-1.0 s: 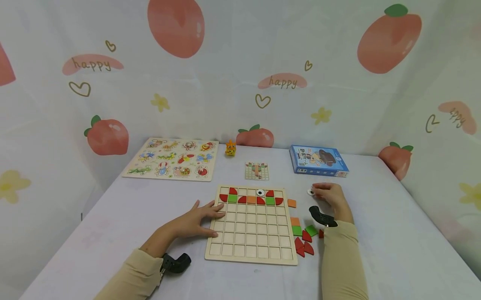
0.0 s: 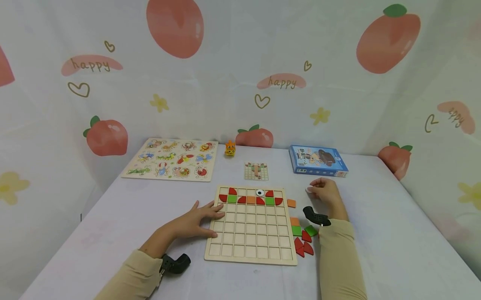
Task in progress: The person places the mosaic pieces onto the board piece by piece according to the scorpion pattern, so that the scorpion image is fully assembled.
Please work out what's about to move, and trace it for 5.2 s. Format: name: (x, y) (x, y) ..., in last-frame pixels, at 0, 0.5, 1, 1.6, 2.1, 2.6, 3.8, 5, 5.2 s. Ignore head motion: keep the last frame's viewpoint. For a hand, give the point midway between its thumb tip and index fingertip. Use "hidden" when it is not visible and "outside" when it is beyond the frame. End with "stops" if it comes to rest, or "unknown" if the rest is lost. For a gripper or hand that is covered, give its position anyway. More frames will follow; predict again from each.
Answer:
round white eye piece with black pupil: (308, 190) (290, 182) (266, 180) (244, 189) stops
right hand: (308, 187) (287, 181) (264, 179) (242, 187) (239, 190) (237, 191) (268, 197) (308, 229) (308, 231)

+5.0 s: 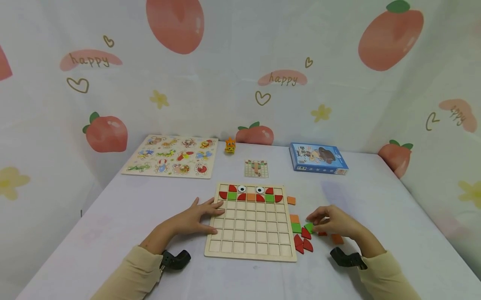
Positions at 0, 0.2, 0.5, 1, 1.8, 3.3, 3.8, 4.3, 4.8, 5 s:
green square tile: (310, 227) (310, 228) (310, 226) (307, 221) (288, 210) (261, 205) stops
right hand: (307, 227) (308, 229) (308, 228) (305, 219) (287, 209) (259, 205) (259, 206) (268, 206) (284, 215) (288, 220)

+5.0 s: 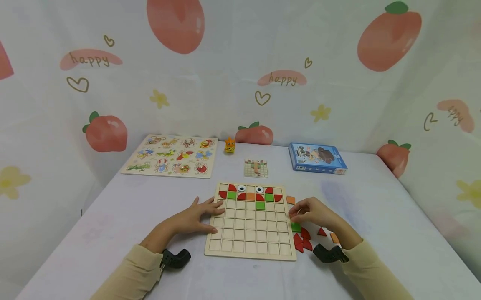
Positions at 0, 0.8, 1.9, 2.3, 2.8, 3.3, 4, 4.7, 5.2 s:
green square tile: (295, 227) (296, 227) (296, 224) (286, 216) (269, 210) (253, 208) (242, 204) stops
right hand: (288, 219) (296, 229) (295, 223) (285, 215) (269, 209) (251, 207) (240, 203) stops

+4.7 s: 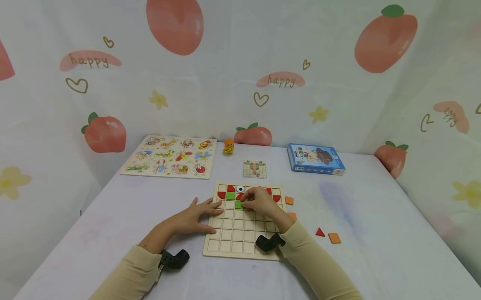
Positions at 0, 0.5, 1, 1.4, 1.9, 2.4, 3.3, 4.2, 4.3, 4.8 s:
red quarter-circle tile: (304, 236) (304, 236) (304, 236) (304, 236) (304, 236) (304, 236) (304, 235) (286, 216) (282, 214) (264, 210)
right hand: (238, 205) (238, 203) (255, 205) (277, 209) (293, 220) (299, 231) (301, 237) (283, 215) (279, 214) (262, 210)

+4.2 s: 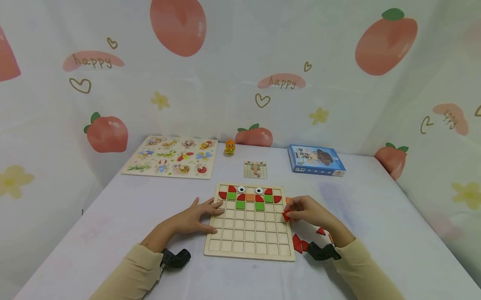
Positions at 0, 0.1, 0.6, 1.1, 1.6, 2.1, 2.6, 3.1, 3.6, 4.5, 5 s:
red quarter-circle tile: (287, 216) (283, 214) (265, 211) (260, 214) stops
right hand: (283, 216) (280, 214) (263, 210) (258, 213) (258, 214) (259, 213) (266, 211) (281, 220) (298, 234) (302, 248) (299, 240)

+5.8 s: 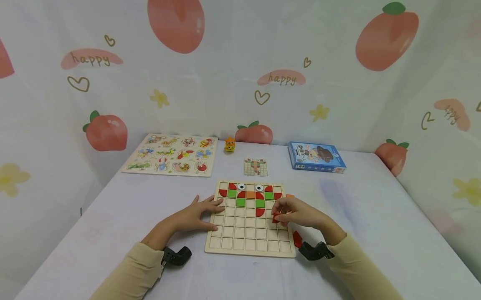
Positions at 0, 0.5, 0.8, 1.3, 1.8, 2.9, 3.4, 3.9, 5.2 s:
red quarter-circle tile: (277, 218) (254, 212) (245, 208) (241, 210) stops
right hand: (272, 219) (250, 211) (241, 208) (238, 210) (237, 212) (248, 209) (272, 201) (284, 196) (287, 192)

